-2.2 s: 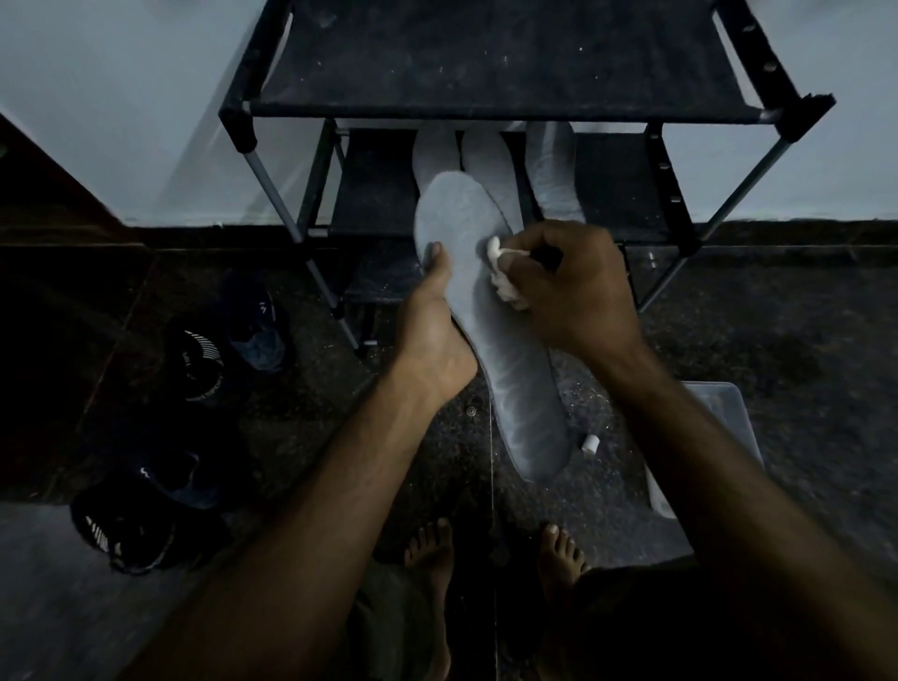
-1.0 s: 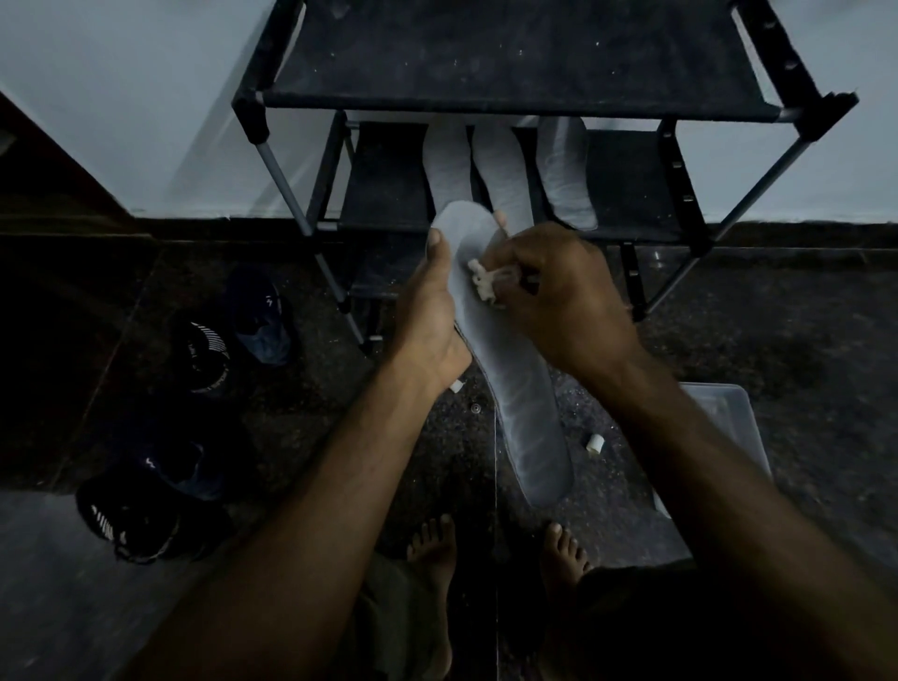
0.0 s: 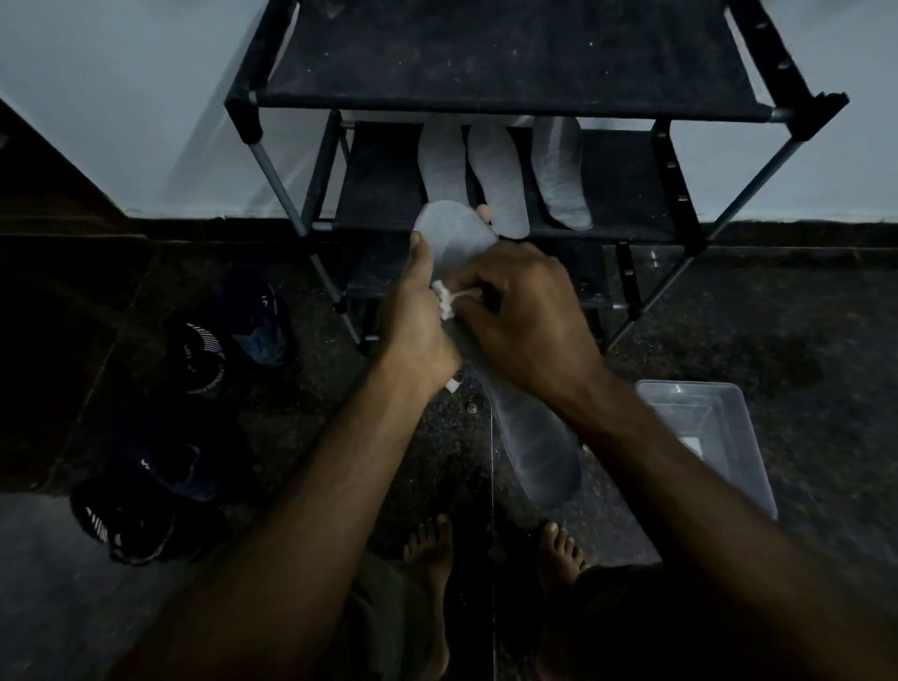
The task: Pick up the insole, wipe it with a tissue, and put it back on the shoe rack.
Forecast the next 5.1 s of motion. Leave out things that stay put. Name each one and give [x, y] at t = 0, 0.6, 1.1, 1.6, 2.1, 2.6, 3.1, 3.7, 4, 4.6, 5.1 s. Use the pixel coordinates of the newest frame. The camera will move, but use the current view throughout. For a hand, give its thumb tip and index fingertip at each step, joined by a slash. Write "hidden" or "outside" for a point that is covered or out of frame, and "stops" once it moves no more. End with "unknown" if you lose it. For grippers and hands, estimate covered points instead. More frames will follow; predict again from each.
gray shoe insole: [498, 354] [505, 348] [501, 353] [512, 358] [523, 357] [540, 370] [537, 381] [528, 386] [505, 345] [477, 278] [464, 268]
crumpled white tissue: [445, 299] [478, 268] [469, 285] [462, 272] [491, 252] [495, 236] [506, 238] [498, 242] [524, 237] [507, 245] [458, 265]
left hand: [420, 235]/[478, 248] [447, 233]/[487, 238] [442, 266]/[472, 262] [441, 247]/[489, 248] [464, 240]/[487, 242] [493, 268]/[512, 249] [502, 288]/[525, 265] [509, 294]/[535, 273] [458, 260]/[476, 239] [452, 238]/[500, 246] [431, 229]/[501, 228]
right hand: [461, 292]/[451, 294] [487, 255]/[483, 268] [478, 274]/[470, 277] [478, 264]/[468, 262] [511, 247]/[500, 250] [521, 234]/[516, 250] [522, 230]/[511, 254] [517, 236]/[501, 245] [521, 246]/[523, 230] [504, 257]/[501, 243] [478, 262]/[465, 266]

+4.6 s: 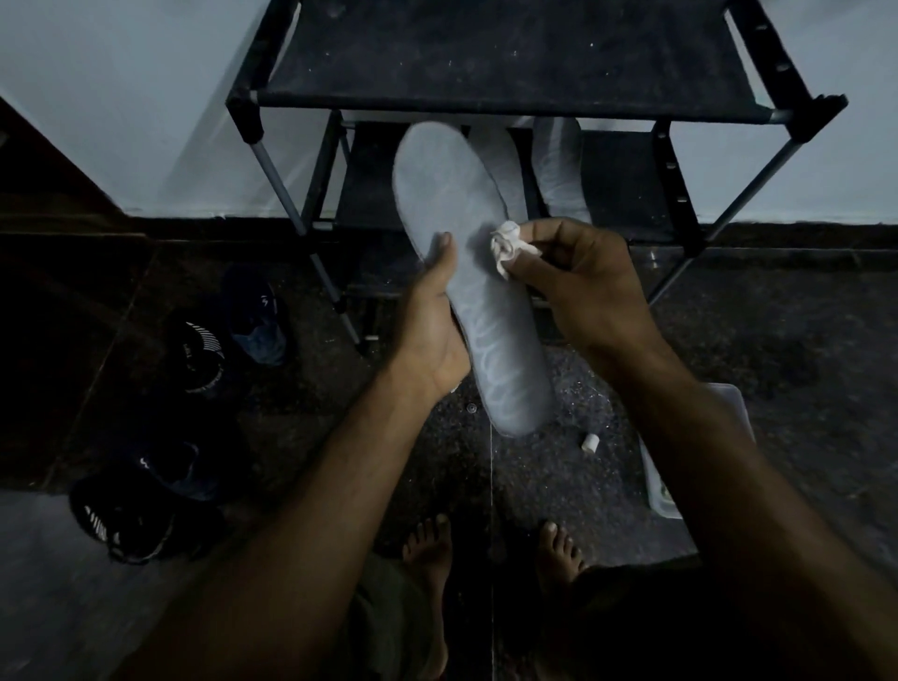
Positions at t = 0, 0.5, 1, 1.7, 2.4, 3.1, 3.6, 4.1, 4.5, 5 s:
gray shoe insole: [477, 278] [464, 268] [455, 254] [451, 255] [455, 255] [454, 258] [459, 258] [463, 261] [466, 262] [458, 260]
crumpled white tissue: [508, 246] [458, 265] [479, 264] [459, 265] [450, 274] [439, 292] [459, 262] [486, 257] [481, 266] [469, 286]
left hand: [453, 238]/[500, 246] [432, 229]/[501, 229] [413, 227]/[485, 223] [413, 228]/[488, 231] [422, 230]/[488, 237] [417, 229]/[486, 237] [428, 231]/[498, 233] stops
right hand: [505, 257]/[502, 243] [479, 263]/[465, 266] [493, 257]/[483, 273] [477, 267]/[467, 266] [468, 273]/[455, 274] [456, 286]/[437, 285] [471, 257]/[461, 257] [505, 254]/[493, 255] [497, 264]/[490, 264] [480, 280]/[468, 277]

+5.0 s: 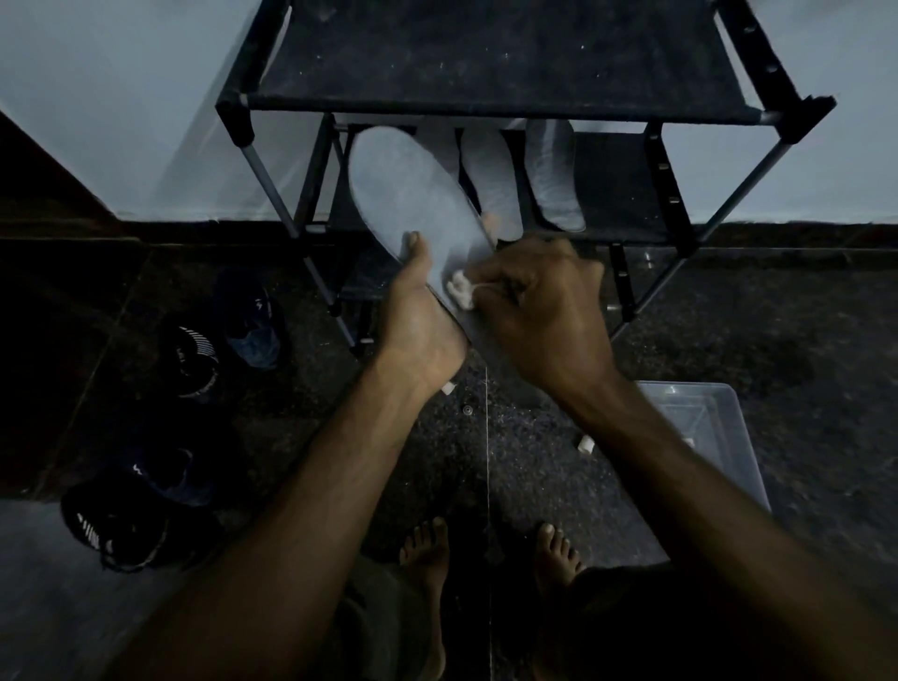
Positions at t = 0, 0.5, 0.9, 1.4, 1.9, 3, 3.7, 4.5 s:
gray shoe insole: [450, 263] [455, 263] [446, 261] [442, 243] [418, 224] stops
crumpled white tissue: [462, 289] [443, 294] [500, 246] [492, 250] [471, 260] [437, 290] [430, 310] [432, 302]
left hand: [416, 235]/[489, 239] [415, 235]/[487, 241] [402, 228]/[477, 229] [440, 239]/[498, 242] [415, 233]/[485, 228] [408, 229]/[475, 223] stops
right hand: [472, 282]/[460, 280] [457, 287]/[438, 280] [495, 254]/[499, 240] [491, 256]/[493, 244] [483, 260]/[477, 248] [447, 291]/[442, 281] [440, 311]/[435, 305] [438, 300]/[438, 295]

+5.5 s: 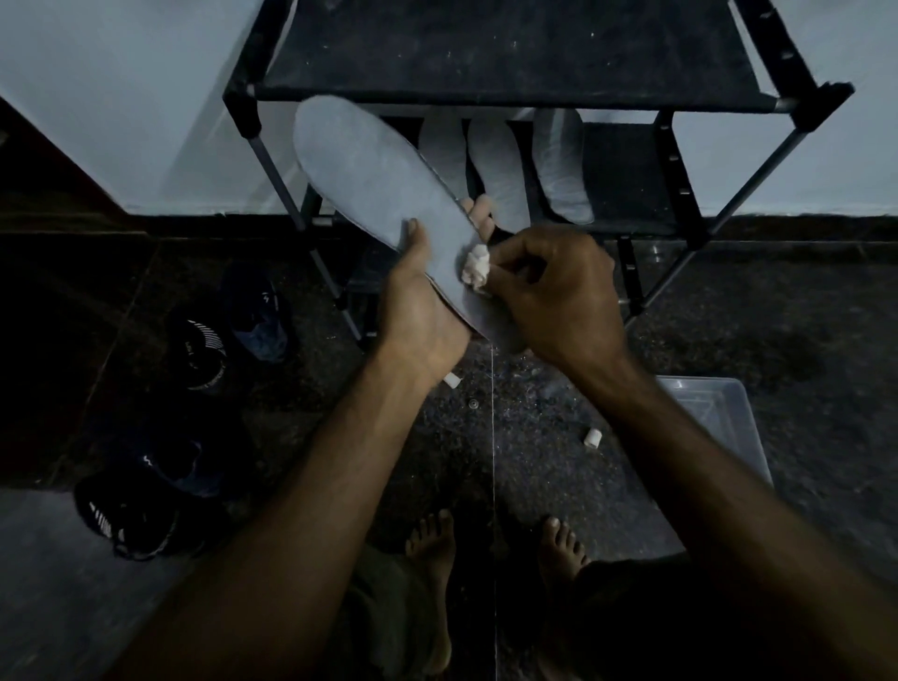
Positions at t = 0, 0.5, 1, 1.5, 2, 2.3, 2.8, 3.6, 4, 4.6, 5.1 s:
gray shoe insole: [415, 215] [414, 216] [426, 221] [424, 199] [412, 185] [408, 186] [397, 176] [386, 174] [385, 178] stops
crumpled white tissue: [477, 267] [450, 294] [508, 244] [503, 239] [487, 246] [462, 264] [487, 252] [474, 270] [474, 280] [445, 284] [467, 279]
left hand: [414, 227]/[486, 220] [414, 224]/[479, 223] [419, 221]/[490, 217] [450, 232]/[510, 222] [434, 228]/[493, 217] [435, 227]/[494, 214] [428, 223]/[489, 205] [413, 216]/[471, 195] [407, 217]/[465, 198] [416, 219]/[481, 207] [405, 218]/[462, 204]
right hand: [472, 269]/[474, 267] [449, 298]/[455, 295] [506, 257]/[504, 247] [503, 245]/[505, 233] [491, 249]/[493, 235] [470, 265]/[469, 250] [490, 253]/[492, 243] [473, 274]/[474, 266] [475, 280]/[476, 272] [442, 288]/[446, 277] [464, 282]/[470, 278]

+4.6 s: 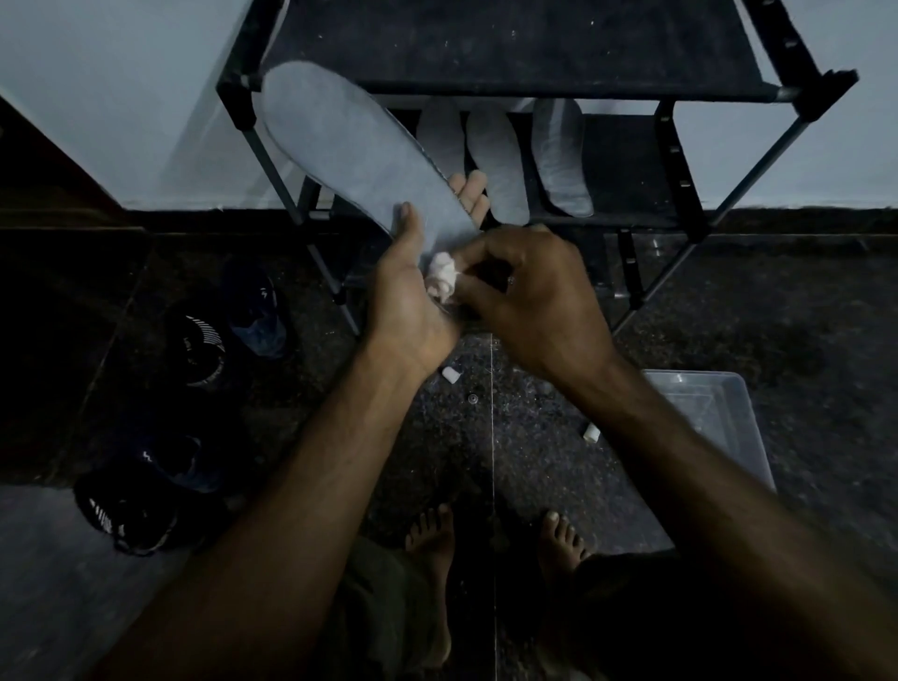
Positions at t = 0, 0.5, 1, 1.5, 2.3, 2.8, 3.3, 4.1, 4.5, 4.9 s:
gray shoe insole: [384, 180] [381, 175] [384, 185] [404, 196] [384, 160] [383, 169] [385, 164] [415, 189] stops
crumpled white tissue: [442, 277] [464, 272] [437, 295] [504, 238] [439, 289] [432, 282] [479, 247] [471, 247] [461, 252] [458, 255]
left hand: [412, 211]/[479, 199] [401, 210]/[459, 196] [400, 214]/[463, 198] [415, 209]/[472, 195] [409, 216]/[463, 197] [403, 213]/[460, 195] [404, 208]/[447, 190] [422, 218]/[478, 208] stops
right hand: [439, 281]/[443, 269] [461, 275]/[467, 271] [442, 298]/[446, 293] [507, 253]/[503, 240] [441, 295]/[440, 287] [439, 285]/[434, 274] [485, 254]/[484, 244] [475, 254]/[476, 243] [467, 259]/[467, 245] [462, 259]/[461, 247]

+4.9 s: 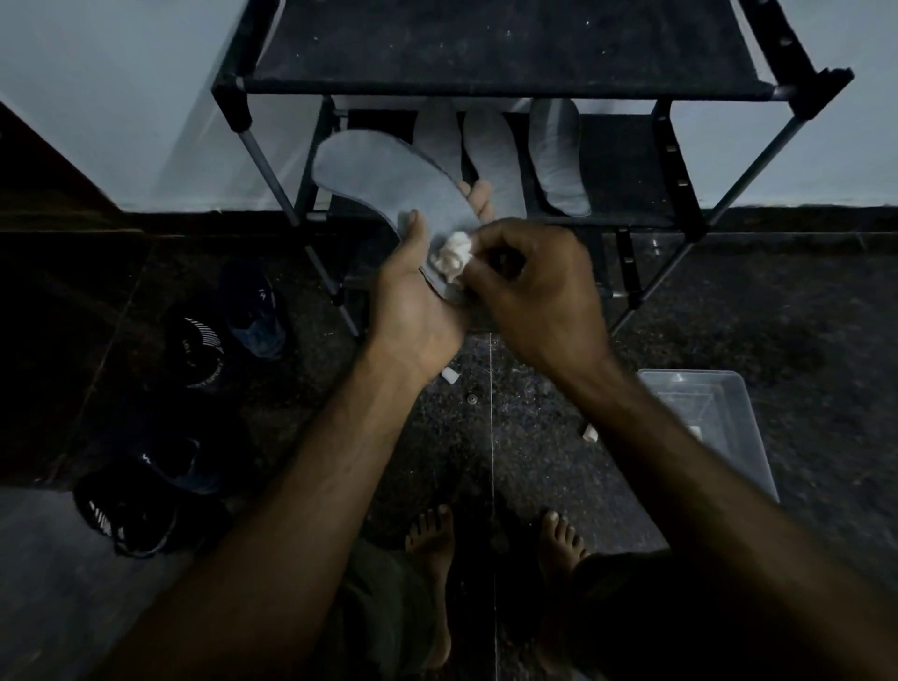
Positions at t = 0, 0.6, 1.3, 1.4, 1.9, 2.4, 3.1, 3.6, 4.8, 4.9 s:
gray shoe insole: [407, 190] [418, 190] [412, 199] [418, 189] [413, 195] [414, 199] [429, 241] [447, 261] [476, 278] [469, 284]
crumpled white tissue: [453, 256] [480, 241] [445, 279] [465, 264] [459, 292] [431, 304] [474, 271] [463, 269] [489, 244] [451, 274]
left hand: [415, 220]/[477, 210] [430, 215]/[489, 207] [401, 212]/[476, 210] [406, 212]/[481, 205] [400, 217]/[468, 211] [397, 213]/[467, 215] [402, 203]/[456, 206] [412, 209]/[479, 212] [443, 226]/[501, 231] [435, 226]/[490, 235]
right hand: [458, 260]/[457, 247] [477, 246]/[485, 233] [450, 282]/[455, 266] [466, 269]/[471, 254] [459, 292]/[459, 281] [435, 306]/[433, 301] [479, 282]/[474, 267] [467, 269]/[476, 264] [490, 248]/[491, 243] [456, 278]/[454, 273]

